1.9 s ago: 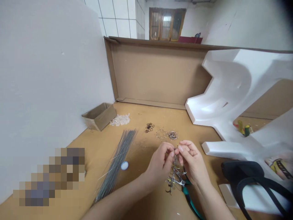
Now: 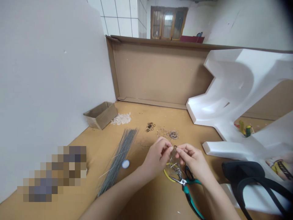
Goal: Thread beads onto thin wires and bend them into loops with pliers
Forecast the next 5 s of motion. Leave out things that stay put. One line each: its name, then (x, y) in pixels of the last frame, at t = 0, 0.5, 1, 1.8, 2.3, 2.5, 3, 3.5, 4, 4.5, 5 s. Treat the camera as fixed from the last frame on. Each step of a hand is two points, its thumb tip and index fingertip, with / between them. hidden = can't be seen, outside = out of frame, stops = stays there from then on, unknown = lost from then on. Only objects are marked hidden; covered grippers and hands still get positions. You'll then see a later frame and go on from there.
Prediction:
beaded wire loop ornament: (174, 163) (172, 168) (174, 168) (171, 172) (170, 171) (176, 172) (174, 168) (176, 155) (176, 152) (177, 161) (179, 173)
left hand: (172, 148)/(172, 151) (172, 149)/(173, 149) (173, 153)/(172, 156) (178, 158)/(177, 151) (175, 158)/(175, 156) (175, 151)/(176, 151) (172, 149)/(174, 151) (165, 138)/(165, 141) (172, 145)/(171, 148) (179, 159)/(179, 159) (177, 162)/(177, 166)
right hand: (177, 149)/(176, 153) (176, 150)/(174, 155) (177, 150)/(175, 151) (176, 155)/(177, 156) (180, 151)/(180, 152) (180, 153)/(178, 152) (180, 154)/(176, 153) (184, 152)/(184, 154) (186, 151)/(186, 153) (181, 155)/(180, 158) (205, 147)/(211, 139)

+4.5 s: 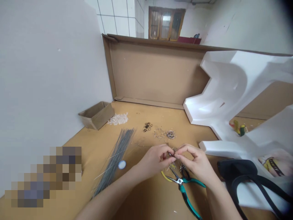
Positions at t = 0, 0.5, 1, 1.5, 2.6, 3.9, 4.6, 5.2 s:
beaded wire loop ornament: (173, 160) (175, 172) (176, 165) (175, 160) (173, 159) (171, 148) (170, 142) (177, 145)
left hand: (175, 159)/(174, 158) (173, 162)/(173, 165) (172, 159)/(171, 162) (167, 149)/(166, 152) (166, 145)/(166, 144) (163, 139)/(161, 133) (167, 145)/(168, 140) (153, 132)/(151, 133)
right hand: (177, 155)/(176, 157) (201, 146)/(206, 139) (190, 148)/(188, 143) (182, 152)/(175, 147) (180, 148)/(177, 153) (180, 145)/(178, 144) (176, 150)/(175, 137) (191, 141)/(190, 142)

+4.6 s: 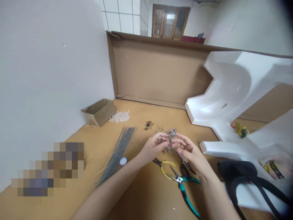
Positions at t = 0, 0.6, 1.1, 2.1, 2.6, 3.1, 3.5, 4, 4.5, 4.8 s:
beaded wire loop ornament: (172, 141) (179, 144) (169, 149) (174, 141) (173, 147) (172, 163) (169, 157) (168, 150) (164, 145) (158, 139)
left hand: (169, 144)/(170, 138) (156, 130)/(154, 131) (165, 138)/(166, 137) (165, 140)/(165, 141) (165, 142)/(169, 138) (168, 155)/(168, 158) (164, 150)/(162, 151) (166, 145)/(161, 146) (156, 144)/(156, 146) (149, 135)/(150, 138)
right hand: (178, 148)/(176, 136) (193, 141)/(191, 141) (177, 153)/(176, 154) (188, 143)/(186, 141) (183, 147)/(179, 143) (177, 149)/(171, 142) (174, 153)/(172, 150) (180, 151)/(175, 155) (176, 152)/(170, 155) (175, 151)/(173, 144)

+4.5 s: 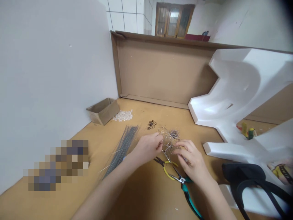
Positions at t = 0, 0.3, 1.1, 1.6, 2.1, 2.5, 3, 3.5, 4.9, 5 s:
beaded wire loop ornament: (167, 145) (161, 139) (158, 184) (161, 189) stops
black-handled scissors: (188, 168) (188, 168) (188, 168) (188, 168) (188, 168) (188, 168) (187, 164) (185, 161) (183, 168) (183, 168)
small dark ring piece: hidden hidden hidden (154, 130) (162, 142) (172, 145) (171, 149) (169, 146) (167, 150) (167, 150)
left hand: (159, 144)/(159, 146) (152, 135)/(153, 138) (155, 176)/(155, 171) (155, 166)/(158, 159) (164, 144)/(162, 141) (171, 146)/(169, 148) (171, 152)/(175, 149) (169, 147)/(172, 146) (172, 158)/(176, 156) (172, 158)/(177, 155)
right hand: (180, 153)/(173, 155) (179, 151)/(176, 145) (152, 128)/(153, 125) (154, 131)/(153, 132) (161, 143)/(162, 145) (174, 149)/(174, 149) (190, 168)/(191, 164) (185, 166)/(183, 157) (185, 176)/(177, 169) (183, 176)/(176, 169)

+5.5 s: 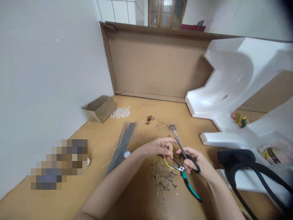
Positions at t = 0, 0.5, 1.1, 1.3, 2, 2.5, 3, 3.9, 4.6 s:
beaded wire loop ornament: (163, 179) (163, 179) (163, 179) (163, 179) (166, 178) (165, 178) (163, 173) (167, 167) (169, 167)
small dark ring piece: hidden hidden (171, 146) (167, 145) (161, 160) hidden hidden hidden hidden
left hand: (173, 154)/(180, 145) (170, 148)/(169, 147) (170, 147)/(171, 147) (162, 148)/(165, 144) (160, 161)/(160, 159) (160, 164)/(160, 165) (158, 160)/(158, 162) (162, 154)/(162, 157) (162, 178)/(166, 181)
right hand: (182, 161)/(177, 154) (194, 158)/(193, 158) (171, 149)/(170, 148) (170, 149)/(168, 151) (164, 163)/(163, 166) (162, 164)/(161, 167) (166, 161)/(167, 163) (179, 157)/(177, 161) (173, 179)/(170, 178)

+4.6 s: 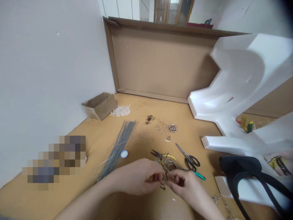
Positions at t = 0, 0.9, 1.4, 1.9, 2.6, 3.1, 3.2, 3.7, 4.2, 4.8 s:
beaded wire loop ornament: (165, 171) (164, 171) (166, 171) (169, 176) (168, 184) (167, 190) (165, 187) (161, 180) (159, 168) (165, 159)
left hand: (157, 183)/(160, 187) (158, 173)/(156, 179) (160, 175)/(158, 180) (167, 174)/(165, 178) (163, 169)/(163, 172) (167, 172)/(165, 174) (167, 167)/(166, 170) (164, 164)/(162, 165) (161, 153)/(159, 153) (163, 152)/(164, 154)
right hand: (169, 184)/(167, 182) (169, 172)/(164, 174) (166, 170)/(163, 176) (174, 175)/(172, 177) (172, 175)/(169, 179) (167, 179)/(168, 189) (169, 170)/(168, 180) (166, 159)/(164, 167) (164, 149)/(162, 156) (168, 148)/(168, 148)

